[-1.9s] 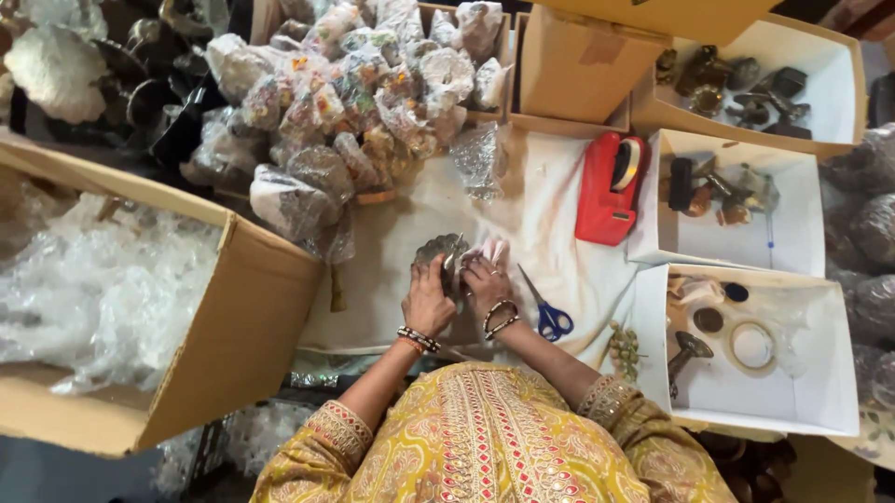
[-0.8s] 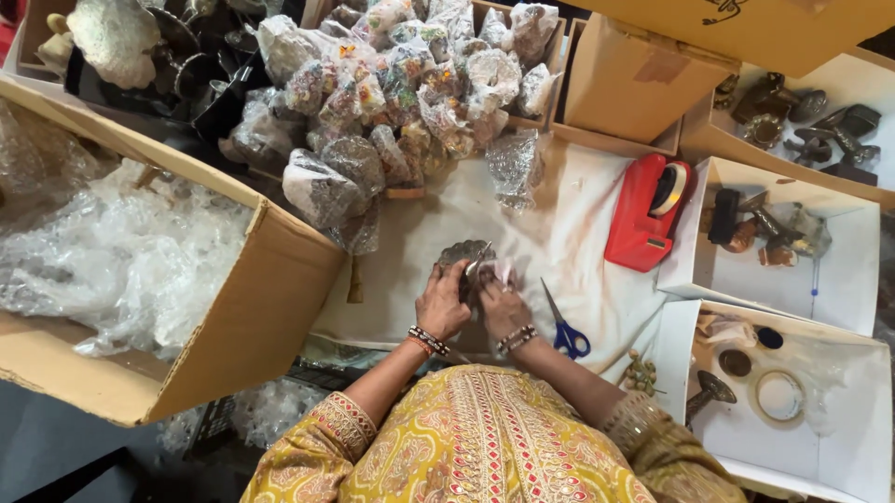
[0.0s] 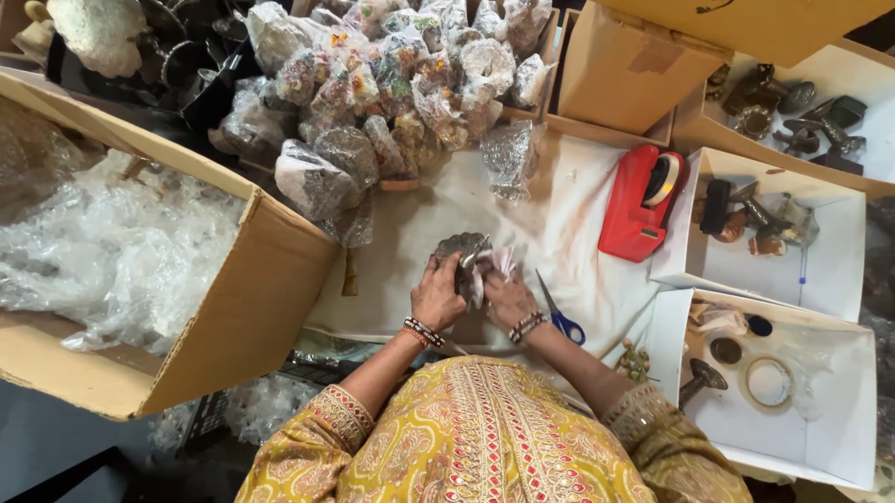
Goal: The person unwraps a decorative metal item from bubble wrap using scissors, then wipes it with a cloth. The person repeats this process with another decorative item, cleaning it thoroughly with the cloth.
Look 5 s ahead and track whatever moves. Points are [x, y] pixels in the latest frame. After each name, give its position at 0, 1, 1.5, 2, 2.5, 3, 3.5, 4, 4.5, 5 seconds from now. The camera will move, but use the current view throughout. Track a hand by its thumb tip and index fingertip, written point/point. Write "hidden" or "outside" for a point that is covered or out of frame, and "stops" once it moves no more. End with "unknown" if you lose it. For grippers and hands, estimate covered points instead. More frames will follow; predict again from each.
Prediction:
pale pink wiping cloth: [495, 267] [518, 283] [556, 301] [504, 263] [491, 243] [491, 281] [491, 277] [491, 247] [485, 264] [484, 297]
blue-handled scissors: [558, 316] [557, 341] [571, 332] [590, 321] stops
left hand: [456, 292]/[458, 252] [457, 292]/[460, 255] [455, 292]/[459, 254] [455, 294]/[460, 256] [455, 295]/[456, 257] [457, 297]/[465, 263] [450, 297]/[457, 255] [447, 289]/[459, 251] [438, 280]/[445, 264] [440, 277]/[446, 258]
right hand: [494, 299]/[479, 270] [532, 284]/[527, 261] [554, 314]/[542, 299] [499, 272]/[497, 256] [488, 268]/[471, 256] [496, 301]/[481, 289] [491, 303]/[476, 281] [485, 275]/[471, 254] [488, 289]/[463, 273] [498, 315]/[473, 300]

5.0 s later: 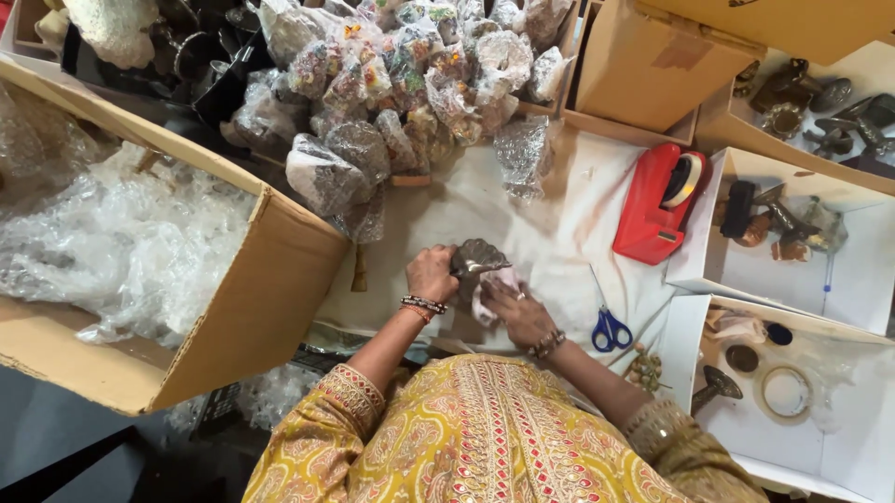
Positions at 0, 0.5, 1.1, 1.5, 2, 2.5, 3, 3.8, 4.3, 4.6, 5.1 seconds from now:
pale pink wiping cloth: [494, 292] [474, 264] [463, 253] [459, 256] [469, 261] [462, 256] [485, 280] [486, 278] [461, 257] [486, 280] [466, 261]
left hand: [449, 271]/[456, 252] [452, 266]/[447, 226] [445, 264]/[447, 220] [452, 265]/[445, 218] [456, 268]/[449, 220] [456, 268]/[447, 217] [452, 271]/[449, 219] stops
right hand: [508, 310]/[483, 294] [482, 288]/[467, 271] [457, 249]/[467, 260] [461, 264]/[467, 263] [464, 255]/[470, 261] [465, 253]/[470, 258] [467, 253]/[474, 258] [470, 255]/[474, 260] [460, 262]/[466, 264] [470, 267]/[474, 265] [464, 270]/[469, 266]

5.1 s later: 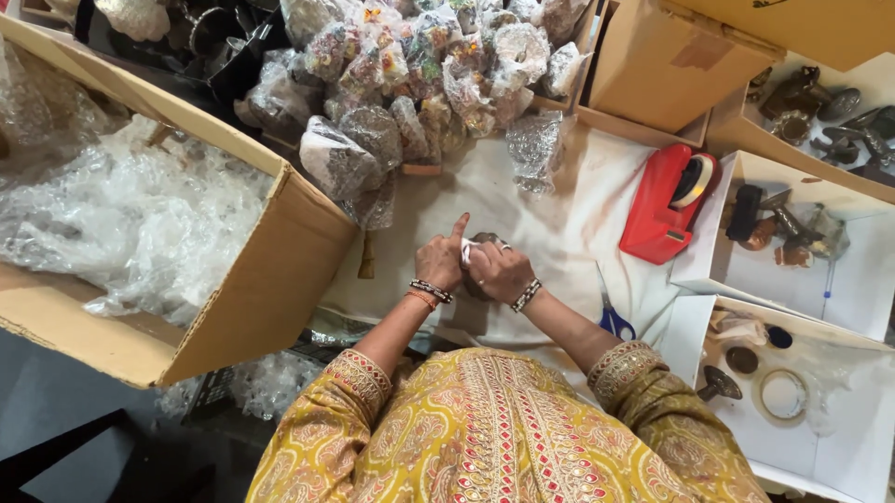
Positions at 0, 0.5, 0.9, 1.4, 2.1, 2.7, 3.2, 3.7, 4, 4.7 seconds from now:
pale pink wiping cloth: [474, 251] [495, 274] [481, 250] [494, 274] [476, 251] [526, 241] [479, 251] [480, 258] [473, 248] [488, 270]
right hand: [472, 260]/[477, 257] [480, 253]/[480, 253] [474, 263]/[481, 258] [479, 255]/[478, 253] [476, 245]/[482, 251] [547, 239]/[542, 233] [474, 258]/[476, 249] [476, 251]/[479, 252] [479, 252]/[481, 248] [480, 243]/[484, 251]

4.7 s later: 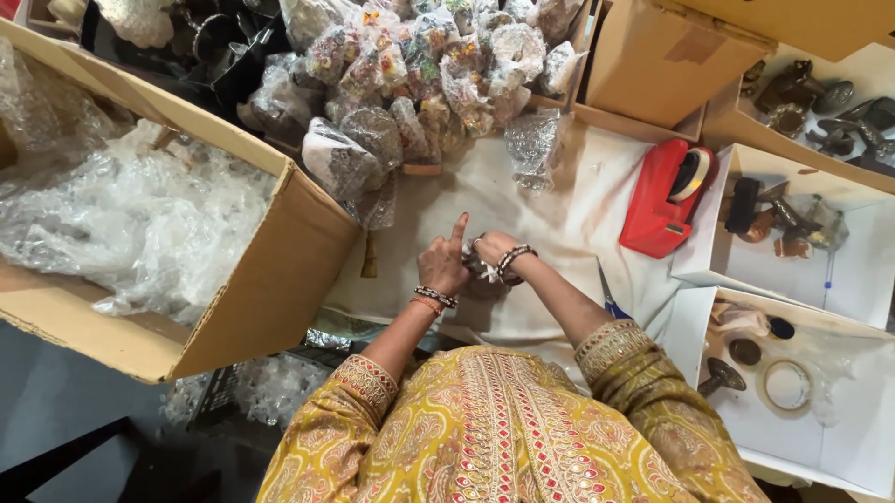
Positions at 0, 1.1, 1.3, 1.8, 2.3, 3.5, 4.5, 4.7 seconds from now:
pale pink wiping cloth: [488, 270] [469, 244] [472, 247] [487, 270] [468, 248] [487, 275] [489, 248] [499, 262]

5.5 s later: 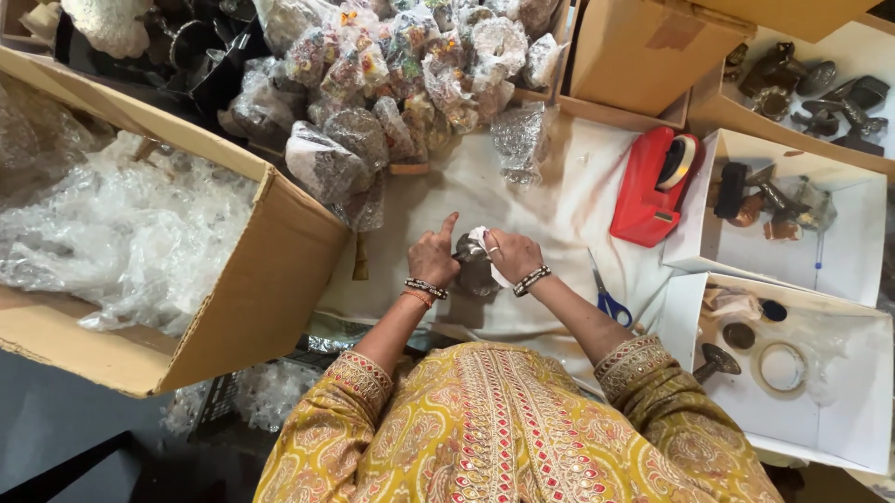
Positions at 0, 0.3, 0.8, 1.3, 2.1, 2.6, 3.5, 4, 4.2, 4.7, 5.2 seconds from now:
scalloped decorative metal piece: [477, 263] [479, 260] [479, 257] [477, 253] [482, 250] [478, 238] [478, 241] [480, 241] [480, 241] [483, 257] [481, 273]
pale pink wiping cloth: [488, 251] [492, 249] [535, 251] [463, 237] [542, 214] [487, 256] [491, 266] [487, 269] [497, 259] [532, 266] [470, 237]
left hand: [448, 256]/[454, 211] [445, 256]/[456, 213] [445, 253]/[455, 217] [455, 246]/[447, 203] [447, 250]/[452, 222] [446, 245]/[453, 230] [447, 250]/[453, 235] [450, 247]/[454, 234] [448, 247]/[454, 234] [452, 254]/[457, 251] [454, 259]/[459, 254]
right hand: [487, 236]/[492, 242] [493, 234]/[494, 247] [562, 231]/[558, 238] [462, 246]/[466, 241] [556, 192]/[539, 196] [489, 275]/[484, 255] [488, 287]/[486, 278] [491, 285]/[483, 277] [510, 269]/[503, 265] [542, 282]/[529, 275] [487, 247]/[476, 244]

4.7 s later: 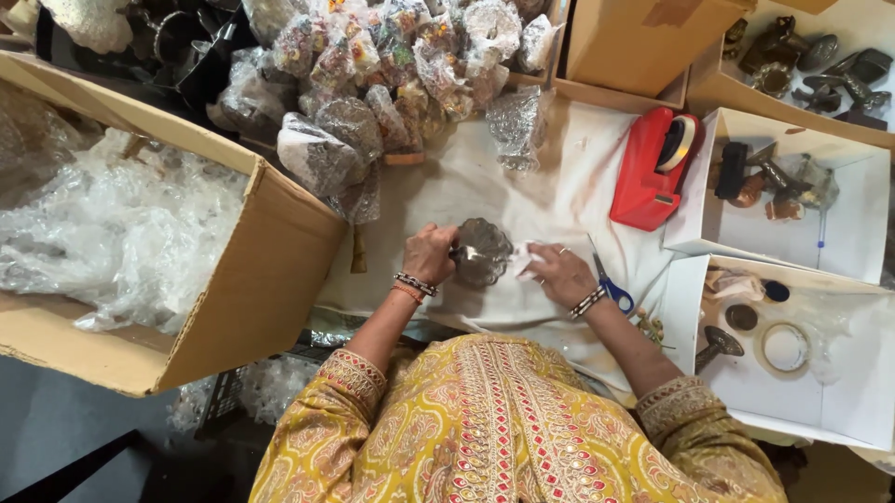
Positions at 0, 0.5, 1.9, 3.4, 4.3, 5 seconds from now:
pale pink wiping cloth: [529, 258] [466, 231] [511, 242] [505, 240] [492, 267] [539, 250]
right hand: [539, 275]/[526, 267] [483, 240]/[472, 238] [518, 253]/[519, 241] [505, 254]/[493, 242] [491, 281]/[479, 270] [556, 258]/[543, 252]

